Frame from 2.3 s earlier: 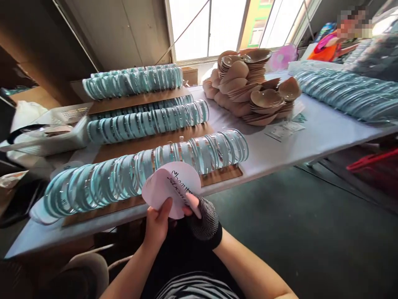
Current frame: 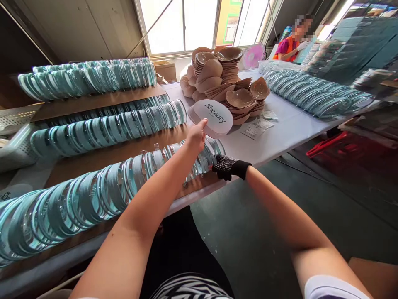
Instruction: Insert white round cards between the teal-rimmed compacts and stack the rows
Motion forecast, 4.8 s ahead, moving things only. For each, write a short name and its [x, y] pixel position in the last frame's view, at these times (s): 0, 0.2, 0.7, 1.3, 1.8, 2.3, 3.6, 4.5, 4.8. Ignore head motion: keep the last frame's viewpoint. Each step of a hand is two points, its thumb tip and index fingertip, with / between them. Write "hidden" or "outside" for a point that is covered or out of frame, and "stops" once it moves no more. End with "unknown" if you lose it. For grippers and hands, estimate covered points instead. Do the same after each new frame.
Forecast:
stack of white round cards: [211, 118] [209, 117] [201, 127] [192, 122] [191, 123] [190, 124] [166, 126] [169, 128] [169, 128]
white round card: hidden hidden [208, 125] [221, 176] [206, 159] hidden hidden hidden hidden
left hand: [206, 120]/[206, 115] [205, 118]/[205, 113] [201, 134]/[201, 132] [184, 124]/[182, 117] [185, 125]/[184, 120] [184, 125]/[184, 120] [160, 131]/[161, 127] stops
right hand: [206, 170]/[213, 167] [210, 163]/[211, 163] [219, 135]/[227, 113] [233, 180]/[234, 182] [214, 160]/[216, 161] [208, 161]/[209, 163] [234, 165]/[243, 159] [190, 167]/[193, 169] [186, 175]/[184, 172]

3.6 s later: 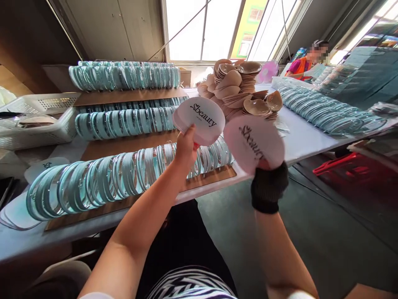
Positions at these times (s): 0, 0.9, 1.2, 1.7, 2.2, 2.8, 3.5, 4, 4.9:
stack of white round cards: [200, 120] [198, 124] [198, 124] [198, 125] [178, 118] [177, 124] [177, 123] [175, 123] [163, 123]
white round card: hidden hidden hidden [204, 124] [225, 159] [197, 169] [193, 162] hidden hidden
left hand: [195, 123]/[194, 121] [192, 126]/[190, 122] [192, 126]/[190, 122] [197, 128]/[197, 126] [172, 121]/[170, 118] [170, 124]/[168, 119] [170, 125]/[168, 122] [170, 126]/[169, 123] [159, 126]/[160, 122]
right hand: [258, 159]/[263, 156] [210, 160]/[211, 163] [207, 167]/[204, 165] [221, 130]/[226, 118] [236, 165]/[240, 160] [204, 167]/[206, 167] [199, 163]/[198, 165] [191, 168]/[185, 168] [208, 154]/[212, 148]

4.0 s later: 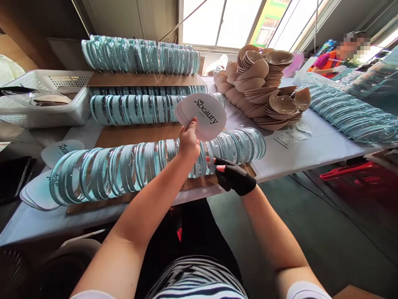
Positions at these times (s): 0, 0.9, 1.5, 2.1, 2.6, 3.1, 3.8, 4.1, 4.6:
stack of white round cards: [201, 116] [191, 115] [191, 115] [187, 114] [187, 115] [179, 112] [168, 113] stops
white round card: hidden [242, 128] [204, 175] hidden hidden hidden hidden hidden hidden
white round card: hidden hidden hidden hidden hidden [188, 112] [192, 187] [182, 163] hidden
left hand: [196, 119]/[195, 116] [187, 119]/[187, 114] [181, 118]/[179, 114] [178, 115]/[179, 111] [179, 116]/[177, 112] [176, 119]/[177, 116] [159, 116]/[157, 110] stops
right hand: [215, 167]/[206, 165] [244, 155]/[243, 148] [212, 182]/[211, 173] [197, 163]/[198, 164] [197, 165]/[195, 166] [199, 129]/[214, 104] [200, 204]/[200, 188] [187, 174]/[190, 166] [181, 167]/[184, 166]

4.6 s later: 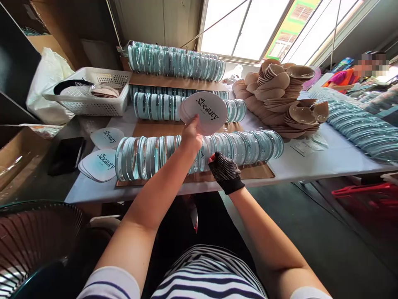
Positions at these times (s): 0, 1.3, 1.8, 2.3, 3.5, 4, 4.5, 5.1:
stack of white round cards: [205, 113] [114, 141] [169, 142] [172, 144] [189, 110] [189, 111] [191, 109] [169, 105]
white round card: hidden hidden hidden [217, 135] [201, 156] hidden hidden hidden
row of teal-rimmed compacts: [200, 153] [219, 149] [215, 147] stops
left hand: [198, 114]/[194, 110] [112, 145]/[115, 141] [161, 151]/[151, 143] [168, 145]/[164, 138] [183, 111]/[179, 107] [182, 112]/[178, 107] [185, 111]/[184, 107] [165, 108]/[163, 102]
right hand: [212, 159]/[212, 159] [279, 150]/[272, 153] unknown

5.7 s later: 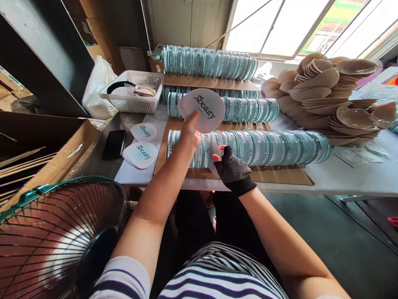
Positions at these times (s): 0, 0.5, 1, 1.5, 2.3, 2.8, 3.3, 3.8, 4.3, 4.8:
stack of white round cards: [203, 110] [199, 109] [197, 109] [199, 110] [199, 111] [200, 117] [182, 105] [183, 111] stops
white round card: hidden hidden hidden hidden hidden [209, 118] [229, 163] [200, 150] [198, 156] hidden
left hand: [197, 109]/[193, 104] [193, 109]/[190, 105] [188, 108]/[188, 106] [194, 111]/[189, 107] [195, 112]/[190, 105] [202, 122]/[199, 116] [179, 105]/[176, 99] [181, 108]/[178, 104] stops
right hand: [216, 157]/[220, 151] [219, 155]/[218, 154] [212, 163]/[211, 164] [211, 152]/[209, 153] [209, 163]/[206, 163] [221, 132]/[225, 110] [243, 168]/[243, 147] [197, 160]/[200, 145] [202, 157]/[201, 159] [198, 163]/[197, 167]

